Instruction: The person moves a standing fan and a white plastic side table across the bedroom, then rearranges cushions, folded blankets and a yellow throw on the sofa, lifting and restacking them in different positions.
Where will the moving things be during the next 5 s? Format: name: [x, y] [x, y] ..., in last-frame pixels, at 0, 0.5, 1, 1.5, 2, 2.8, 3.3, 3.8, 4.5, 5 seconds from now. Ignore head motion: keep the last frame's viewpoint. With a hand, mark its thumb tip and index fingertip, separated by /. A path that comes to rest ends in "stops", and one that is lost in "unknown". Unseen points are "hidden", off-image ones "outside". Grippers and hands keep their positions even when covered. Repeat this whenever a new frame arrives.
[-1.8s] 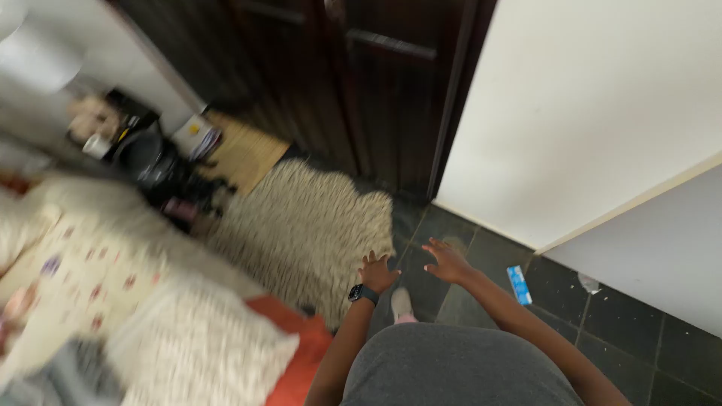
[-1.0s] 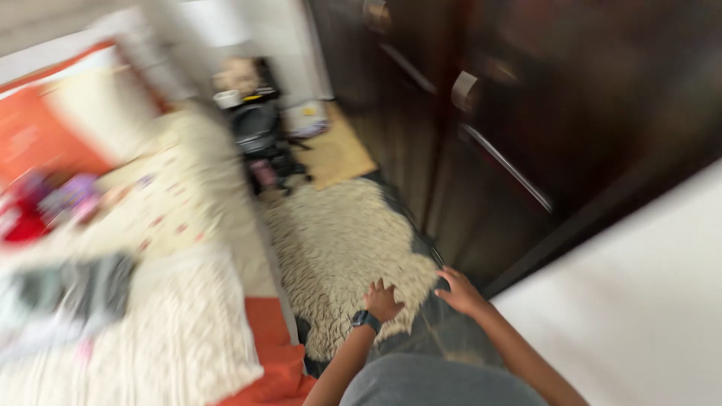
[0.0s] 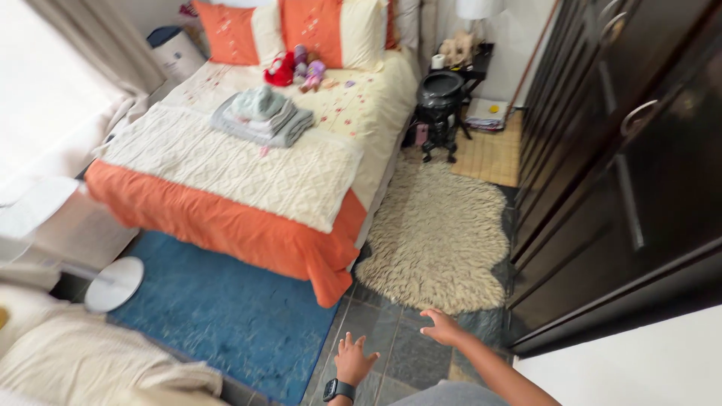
left hand: [378, 356]/[363, 336] [354, 394]/[340, 368] [357, 399]/[342, 376] [354, 399]/[333, 388] outside [336, 401]/[313, 399] [293, 377]/[274, 374] [198, 335]/[179, 332] [147, 244]/[137, 251] [94, 209]/[88, 219]
right hand: [420, 333]/[420, 315] [389, 373]/[391, 348] [390, 360]/[388, 341] [375, 347]/[367, 333] [345, 362]/[336, 351] [345, 365]/[334, 352] [305, 342]/[297, 331] [229, 305]/[228, 298] [173, 227]/[173, 225] [128, 193]/[129, 194]

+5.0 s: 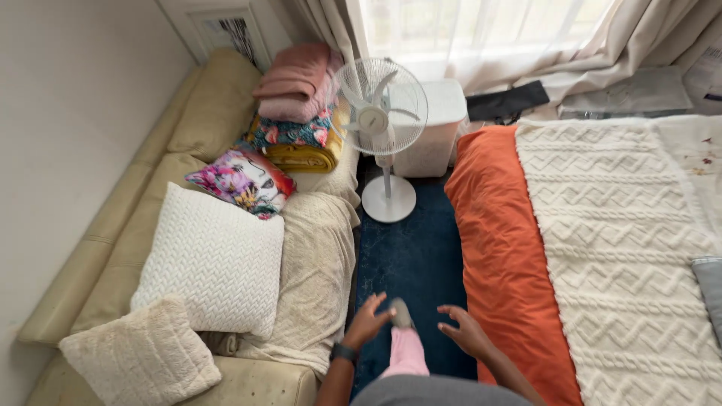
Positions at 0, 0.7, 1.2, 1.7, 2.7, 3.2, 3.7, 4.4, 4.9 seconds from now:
white standing fan: [377, 124] [377, 124] [372, 111] [379, 130] [384, 138] [393, 142] [393, 136] [369, 155] [356, 236]
left hand: [396, 311]/[384, 293] [378, 160]/[368, 149] [367, 87]/[353, 71] [368, 79]/[363, 43] [373, 85]/[370, 51] [377, 87]/[373, 53] [381, 75]/[364, 40] [382, 103]/[345, 78] [377, 175]/[332, 164]
right hand: [439, 325]/[441, 310] [405, 169]/[406, 162] [374, 60]/[371, 55] [370, 75]/[369, 80] [379, 96]/[375, 101] [384, 105]/[379, 110] [371, 95]/[366, 101] [335, 135]/[332, 143] [317, 232]/[318, 241]

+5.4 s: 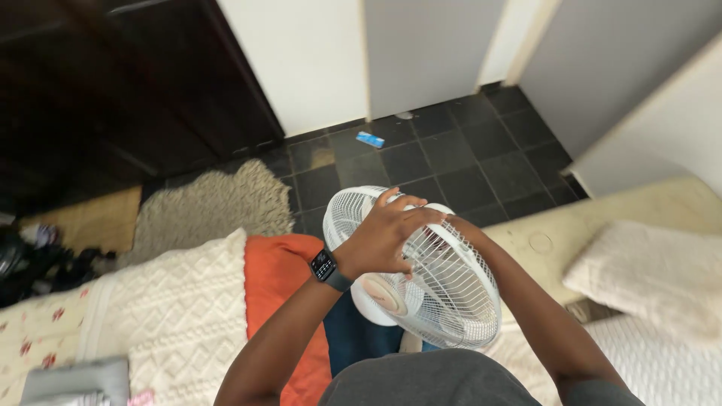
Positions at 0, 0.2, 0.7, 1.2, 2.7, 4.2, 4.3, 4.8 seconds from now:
white standing fan: [415, 273] [394, 162] [375, 12] outside outside outside stops
left hand: [412, 271]/[444, 219] [394, 177]/[418, 122] [388, 71]/[416, 23] [438, 9]/outside outside outside outside outside
right hand: [431, 231]/[427, 230] [422, 169]/[419, 172] [434, 106]/[433, 111] [474, 64]/[472, 70] [602, 45]/[599, 49] [604, 35]/[595, 41] [603, 37]/[594, 43] [607, 33]/[600, 45]

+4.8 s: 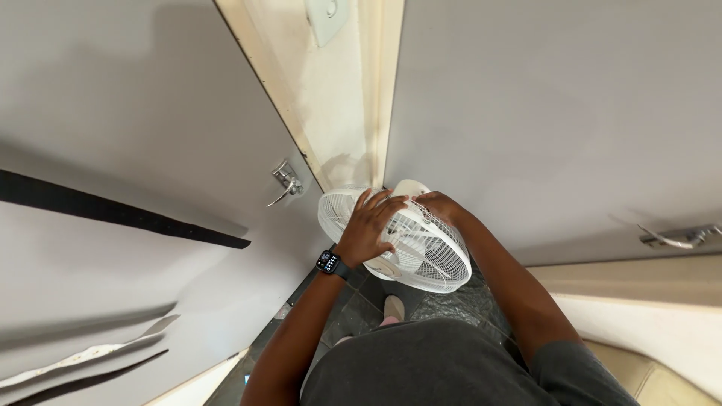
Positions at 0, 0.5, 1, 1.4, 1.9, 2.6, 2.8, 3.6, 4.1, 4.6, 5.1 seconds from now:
white standing fan: [397, 244] [457, 292] [435, 332] [435, 332] hidden hidden hidden hidden hidden hidden hidden
left hand: [396, 253]/[404, 206] [448, 278]/[457, 229] [447, 369]/[466, 330] outside/[417, 403] outside outside outside outside outside outside outside
right hand: [414, 200]/[413, 205] [530, 274]/[526, 264] outside/[486, 399] outside outside outside outside outside outside outside outside

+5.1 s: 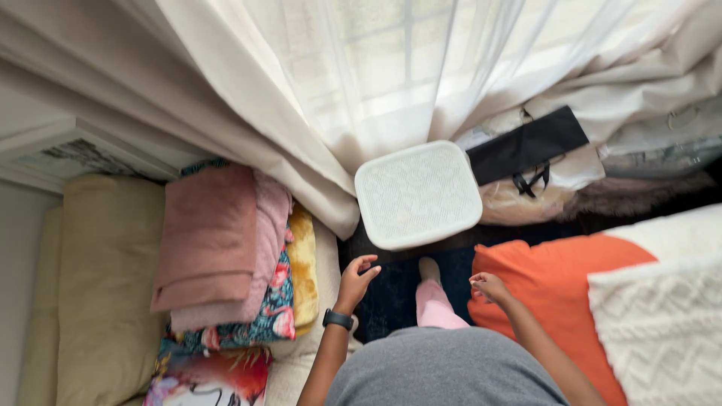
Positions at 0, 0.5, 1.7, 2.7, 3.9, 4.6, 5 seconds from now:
white plastic lidded basket (side table): [417, 195] [417, 195] [413, 204] [418, 201] [406, 211] [430, 293] [442, 342]
left hand: [378, 269]/[375, 258] [375, 232]/[371, 228] [372, 207]/[357, 213] [370, 190]/[352, 195] [379, 154]/[367, 148] [446, 236]/[438, 222] [484, 296]/[482, 278]
right hand: [466, 279]/[465, 278] [482, 224]/[482, 225] [460, 181]/[470, 182] [475, 186]/[480, 193] [451, 245]/[452, 257] [435, 365]/[425, 374] outside

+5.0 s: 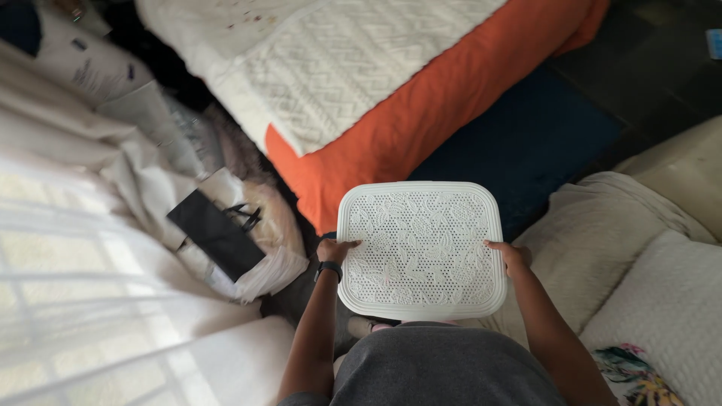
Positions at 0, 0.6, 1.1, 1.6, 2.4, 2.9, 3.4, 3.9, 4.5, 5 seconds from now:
white plastic lidded basket (side table): [421, 250] [446, 168] [505, 151] [653, 93] outside outside outside outside outside outside
left hand: [359, 242]/[347, 247] [390, 130]/[375, 136] [455, 102]/[431, 102] [608, 32]/[583, 25] outside outside outside outside outside outside
right hand: [482, 240]/[490, 246] [512, 191]/[519, 205] [562, 185]/[564, 207] outside/[721, 164] outside outside outside outside outside outside

